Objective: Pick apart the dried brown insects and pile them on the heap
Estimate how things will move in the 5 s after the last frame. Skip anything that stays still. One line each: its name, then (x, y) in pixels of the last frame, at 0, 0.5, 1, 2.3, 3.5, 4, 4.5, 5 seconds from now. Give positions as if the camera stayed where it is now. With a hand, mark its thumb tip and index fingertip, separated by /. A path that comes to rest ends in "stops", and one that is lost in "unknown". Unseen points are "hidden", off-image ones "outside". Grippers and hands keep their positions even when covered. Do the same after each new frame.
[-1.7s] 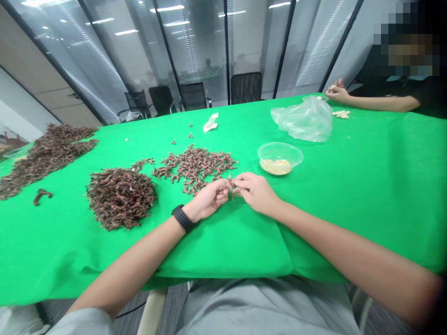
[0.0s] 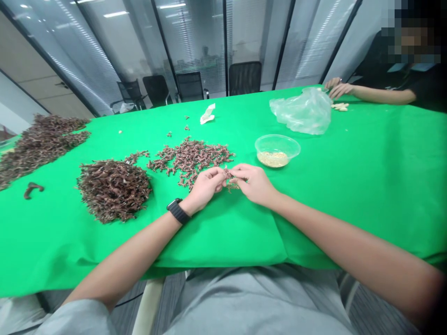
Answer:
left hand: (229, 174)/(227, 179) (227, 181)/(226, 184) (225, 172)/(225, 178) (230, 173)/(229, 175) (225, 177)/(227, 181) (231, 183)/(230, 186) (228, 173)/(226, 176) (227, 177)/(225, 179)
right hand: (235, 178)/(223, 181) (230, 183)/(229, 190) (231, 175)/(225, 176) (230, 178)/(229, 177) (230, 181)/(234, 186) (233, 177)/(245, 186) (232, 177)/(235, 182) (230, 179)/(236, 186)

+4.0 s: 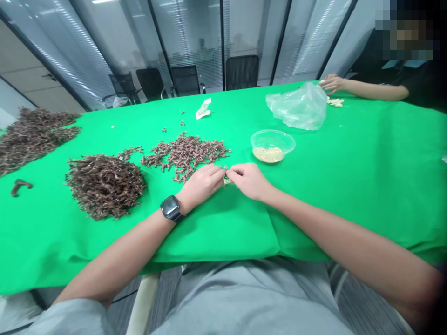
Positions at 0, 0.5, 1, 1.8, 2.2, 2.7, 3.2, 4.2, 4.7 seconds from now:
left hand: (226, 179)/(225, 182) (223, 169)/(221, 172) (222, 172)/(220, 175) (222, 169)/(222, 173) (218, 169)/(219, 171) (217, 170)/(216, 170) (219, 169)/(217, 170) (220, 171)/(221, 176) (220, 168)/(218, 173)
right hand: (228, 173)/(240, 182) (227, 173)/(230, 178) (226, 175)/(232, 182) (228, 170)/(233, 177) (226, 172)/(228, 176) (224, 175)/(226, 179) (225, 174)/(227, 179) (225, 174)/(231, 181) (226, 173)/(232, 180)

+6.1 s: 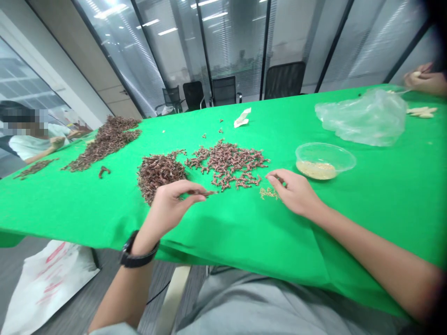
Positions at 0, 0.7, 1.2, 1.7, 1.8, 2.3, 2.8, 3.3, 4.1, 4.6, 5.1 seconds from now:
left hand: (206, 197)/(206, 194) (153, 184)/(150, 180) (157, 183)/(153, 180) (160, 184)/(157, 181) (161, 184)/(156, 181) (161, 182)/(157, 181) (159, 181)/(157, 179) (157, 180)/(156, 177) (154, 176)/(154, 175) (199, 177)/(201, 177) (231, 171)/(223, 176)
right hand: (269, 178)/(267, 182) (269, 179)/(266, 182) (268, 179)/(265, 183) (267, 180)/(264, 183) (267, 180)/(264, 183) (267, 180)/(264, 183) (267, 181)/(264, 184) (267, 181)/(264, 184) (267, 181)/(264, 184) (268, 186)/(266, 186) (267, 190)/(268, 193)

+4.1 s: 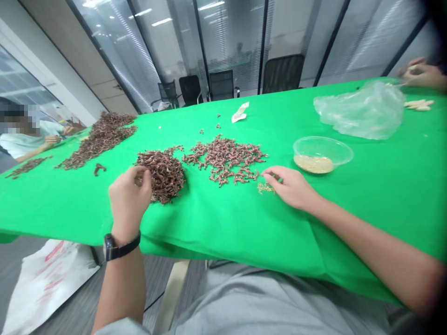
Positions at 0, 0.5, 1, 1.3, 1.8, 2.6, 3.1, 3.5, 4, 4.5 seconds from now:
dried brown insect: hidden hidden hidden (228, 169) (237, 167) (252, 177) (253, 177) (252, 176) (255, 179) (257, 182)
left hand: (150, 172)/(149, 171) (196, 172)/(198, 172) (228, 166)/(220, 172) (232, 169)/(227, 172) (239, 168)/(239, 170) (257, 182)/(258, 181) (256, 182)/(257, 182) (257, 181)/(257, 181) (262, 182)/(260, 181) (262, 184)/(260, 184)
right hand: (264, 176)/(262, 179) (265, 180)/(264, 180) (265, 184)/(266, 188) (263, 186)/(265, 189) (271, 180)/(268, 180) (270, 182)/(268, 181) (274, 178)/(272, 182) (269, 179)/(270, 177) (265, 184)/(266, 176) (264, 182)/(266, 175)

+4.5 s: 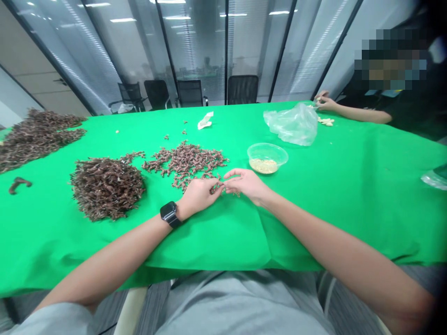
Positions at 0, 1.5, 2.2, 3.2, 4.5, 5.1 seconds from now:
dried brown insect: (219, 186) (215, 177) (221, 180) (221, 181) (221, 178) (215, 176)
left hand: (222, 188)/(222, 188) (217, 181)/(221, 178) (224, 184)/(222, 178) (224, 185)/(221, 180) (224, 185)/(222, 183) (218, 180)/(217, 182)
right hand: (223, 185)/(225, 179) (227, 176)/(228, 180) (223, 181)/(224, 184) (224, 183)/(224, 184) (223, 178)/(222, 174) (227, 181)/(226, 179)

